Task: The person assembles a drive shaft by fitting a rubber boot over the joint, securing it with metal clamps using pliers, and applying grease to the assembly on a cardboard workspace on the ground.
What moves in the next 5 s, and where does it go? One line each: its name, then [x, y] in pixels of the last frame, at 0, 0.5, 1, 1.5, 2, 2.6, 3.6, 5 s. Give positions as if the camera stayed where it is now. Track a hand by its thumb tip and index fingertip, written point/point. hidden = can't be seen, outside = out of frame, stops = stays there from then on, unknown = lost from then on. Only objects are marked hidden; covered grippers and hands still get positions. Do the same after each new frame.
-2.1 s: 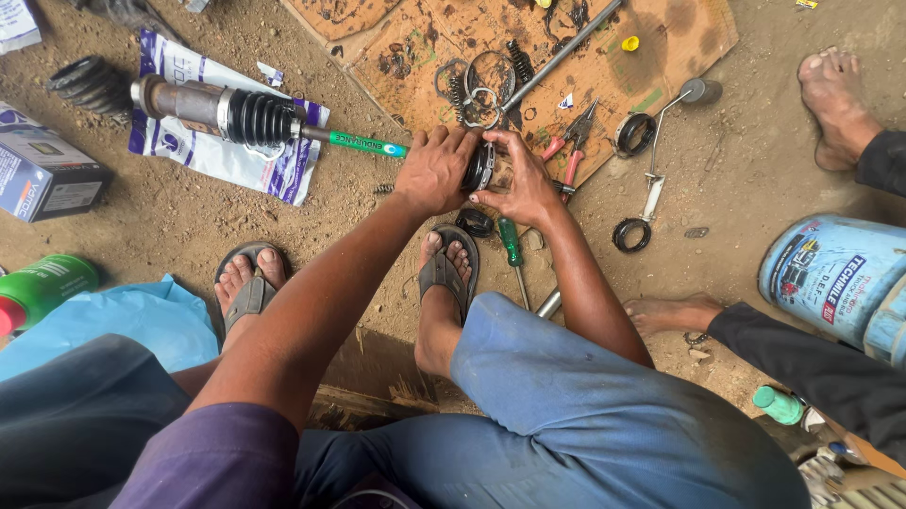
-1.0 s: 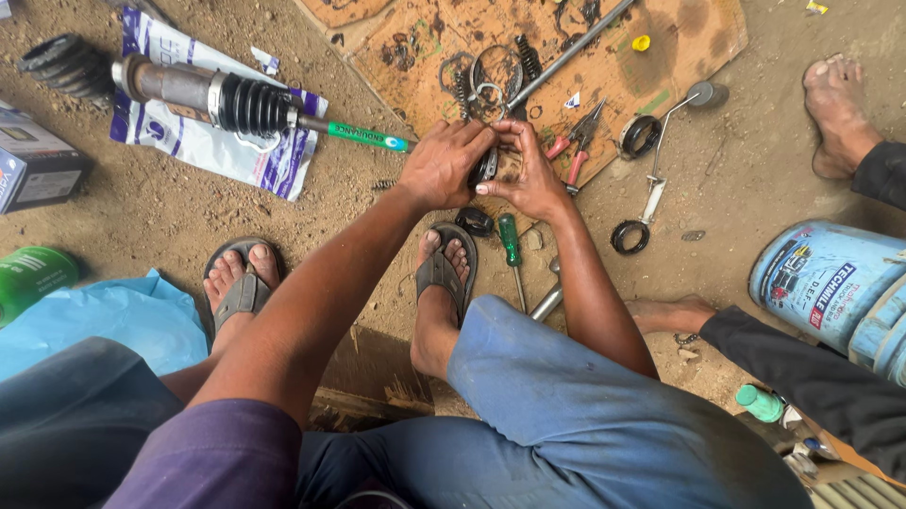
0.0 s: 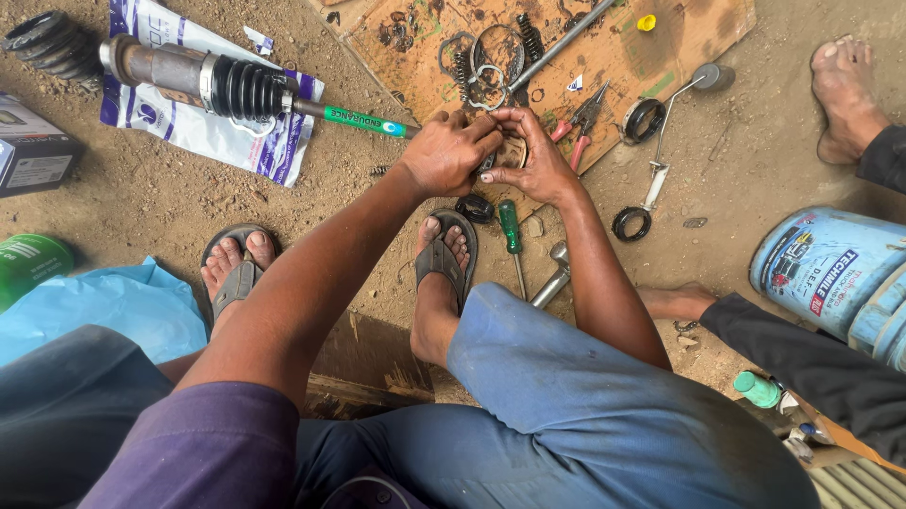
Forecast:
drive shaft with black boots and green label: [354, 119] [360, 120] [372, 172] [415, 177] stops
light green rag: hidden hidden hidden hidden hidden outside [620, 505] hidden
left hand: [473, 174]/[493, 139] [473, 171]/[491, 134] [432, 200]/[469, 159] outside outside/[376, 486] outside [722, 451]/[841, 379] outside
right hand: [482, 181]/[495, 113] [479, 171]/[498, 113] [568, 220]/[602, 197] outside outside outside/[362, 430] outside/[857, 425] outside

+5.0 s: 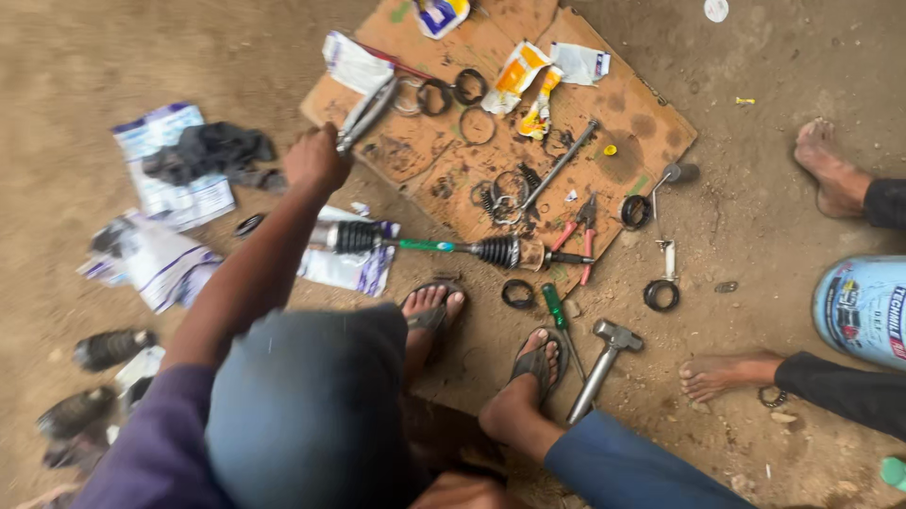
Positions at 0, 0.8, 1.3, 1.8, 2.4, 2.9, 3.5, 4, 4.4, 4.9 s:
drive shaft with black boots and green label: [419, 245] [419, 245] [419, 245] [419, 245] [419, 245] [419, 245] [411, 257] [417, 267] stops
large steel clamp pliers: [364, 116] [577, 258] [588, 268] [558, 259] [550, 254] [554, 242] [543, 234] [588, 227] [556, 247] [556, 247]
left hand: [347, 160]/[331, 134] [511, 293]/[518, 279] [581, 266]/[583, 261] [564, 251]/[564, 241] [543, 299]/[557, 226] [550, 282]/[556, 234] [519, 309]/[522, 232] [514, 326]/[517, 261] [509, 314]/[521, 260] [513, 309]/[520, 261]
right hand: [455, 462]/[452, 433] [609, 250]/[599, 241] [608, 266]/[614, 268] [570, 263]/[625, 225] [550, 261]/[618, 219] [545, 244]/[590, 200] [601, 207]/[613, 186] [599, 232]/[606, 217] [561, 288]/[544, 262] [520, 310]/[533, 274]

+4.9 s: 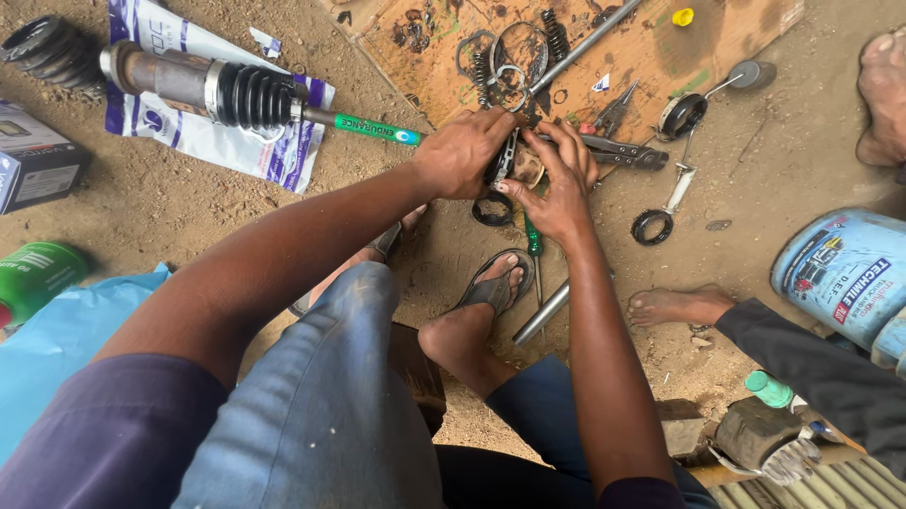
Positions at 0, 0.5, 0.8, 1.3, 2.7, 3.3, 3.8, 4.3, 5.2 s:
left hand: [490, 182]/[518, 116] [492, 190]/[521, 108] [493, 185]/[525, 122] [494, 183]/[522, 119] [499, 188]/[536, 130] [496, 196]/[529, 127] [495, 175]/[515, 129] [504, 184]/[522, 147] [499, 189]/[531, 136]
right hand: [500, 187]/[528, 134] [497, 197]/[524, 148] [491, 199]/[526, 150] [511, 191]/[532, 141] [499, 200]/[528, 142] [505, 186]/[529, 147] [516, 179]/[528, 144] [508, 196]/[533, 138] [584, 180]/[591, 119]

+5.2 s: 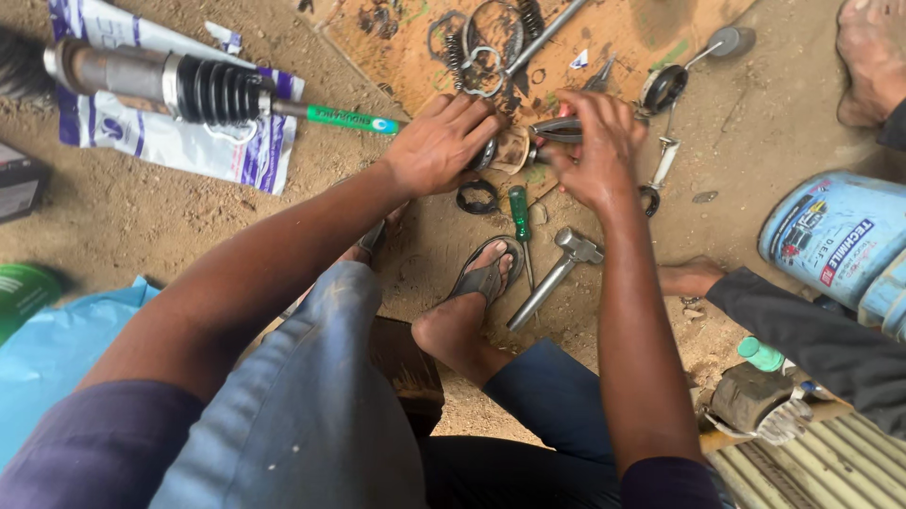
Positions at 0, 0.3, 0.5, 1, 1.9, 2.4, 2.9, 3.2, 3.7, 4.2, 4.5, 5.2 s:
drive shaft with black boots and green label: [343, 119] [358, 126] [353, 129] [330, 133] [330, 133] [330, 133] [330, 133] [330, 133] [330, 133] [330, 133] [330, 133] [337, 98]
large steel clamp pliers: [563, 130] [581, 131] [611, 122] [612, 214] [553, 206] [548, 198] [539, 195] [534, 194] [538, 202] [554, 188] [563, 164] [549, 118]
left hand: [473, 173]/[501, 116] [477, 185]/[501, 119] [498, 178]/[510, 117] [600, 193]/[610, 186] [566, 179]/[586, 170] [550, 166]/[578, 161] [557, 159]/[578, 151] [552, 162]/[574, 152] [533, 176]/[562, 163] [545, 181]/[559, 143] [553, 180]/[575, 112] [477, 147]/[473, 87]
right hand: [558, 158]/[561, 95] [595, 150]/[591, 113] [615, 142]/[618, 116] [630, 213]/[687, 156] [555, 243]/[684, 216] [548, 237]/[672, 193] [546, 250]/[669, 192] [532, 244]/[669, 197] [521, 240]/[641, 196] [547, 196]/[613, 149] [589, 132]/[616, 110] [606, 58]/[599, 69]

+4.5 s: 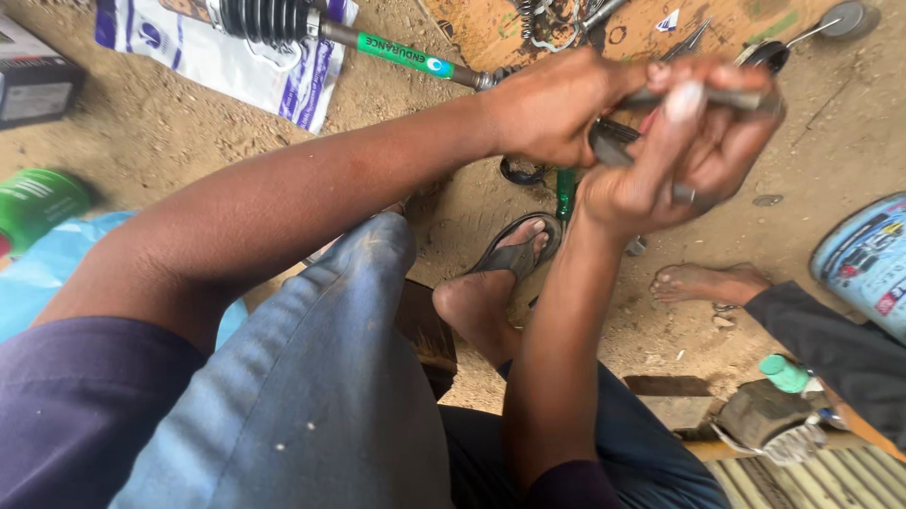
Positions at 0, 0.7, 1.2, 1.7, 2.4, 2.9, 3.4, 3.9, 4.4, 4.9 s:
drive shaft with black boots and green label: [396, 54] [390, 30] [392, 28] [375, 31] [373, 36] [374, 83] [410, 220] [417, 219] [419, 212] [459, 117]
large steel clamp pliers: [654, 127] [654, 65] [682, 42] [803, 62] [690, 28] stops
left hand: [614, 157]/[656, 81] [529, 114]/[537, 44] [528, 110]/[539, 43] [494, 116]/[525, 36] outside [344, 126]/[361, 91] [393, 175]/[416, 150] [398, 178]/[389, 153] [168, 149]/[249, 113] [249, 12]/outside
right hand: [684, 96]/[724, 73] [729, 3]/[713, 19] outside outside/[845, 3] [537, 105]/[580, 38] [531, 178]/[556, 105] [542, 293]/[554, 224] [551, 299]/[581, 228] [547, 291]/[562, 220] [576, 217]/[616, 150]

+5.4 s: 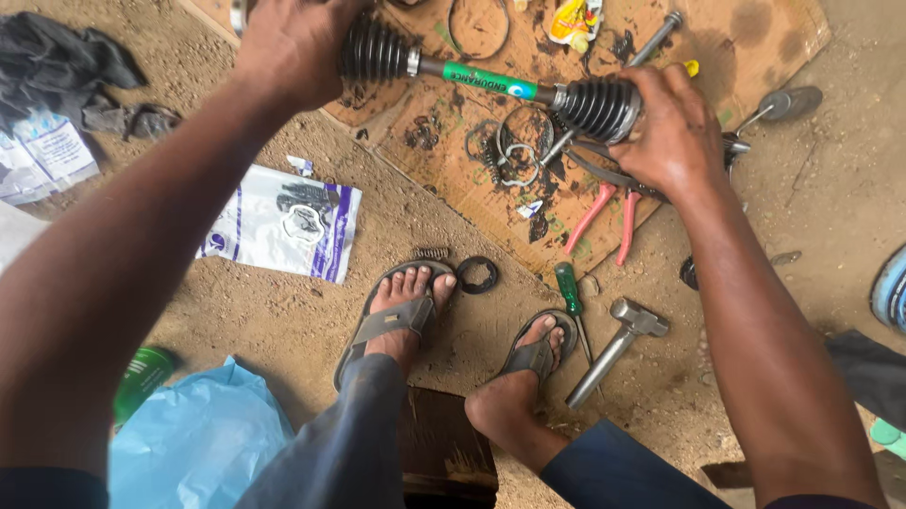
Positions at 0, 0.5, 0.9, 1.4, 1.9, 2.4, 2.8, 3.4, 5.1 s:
black ring seal: [477, 274] [477, 274] [477, 274] [481, 271] [553, 234] [490, 86] outside hidden hidden
left hand: [343, 54]/outside [319, 83]/outside [340, 128]/[378, 71] [431, 274]/[431, 250] [417, 271]/[437, 240] [450, 277]/[461, 244] [451, 262]/[455, 250] [353, 244]/[346, 221] outside
right hand: [619, 149]/[631, 74] [609, 149]/[611, 67] [566, 175]/[578, 135] [487, 268]/[491, 254] [534, 231]/[531, 219] [488, 110]/[493, 120] outside [369, 187]/[371, 165] [439, 83]/[447, 61]

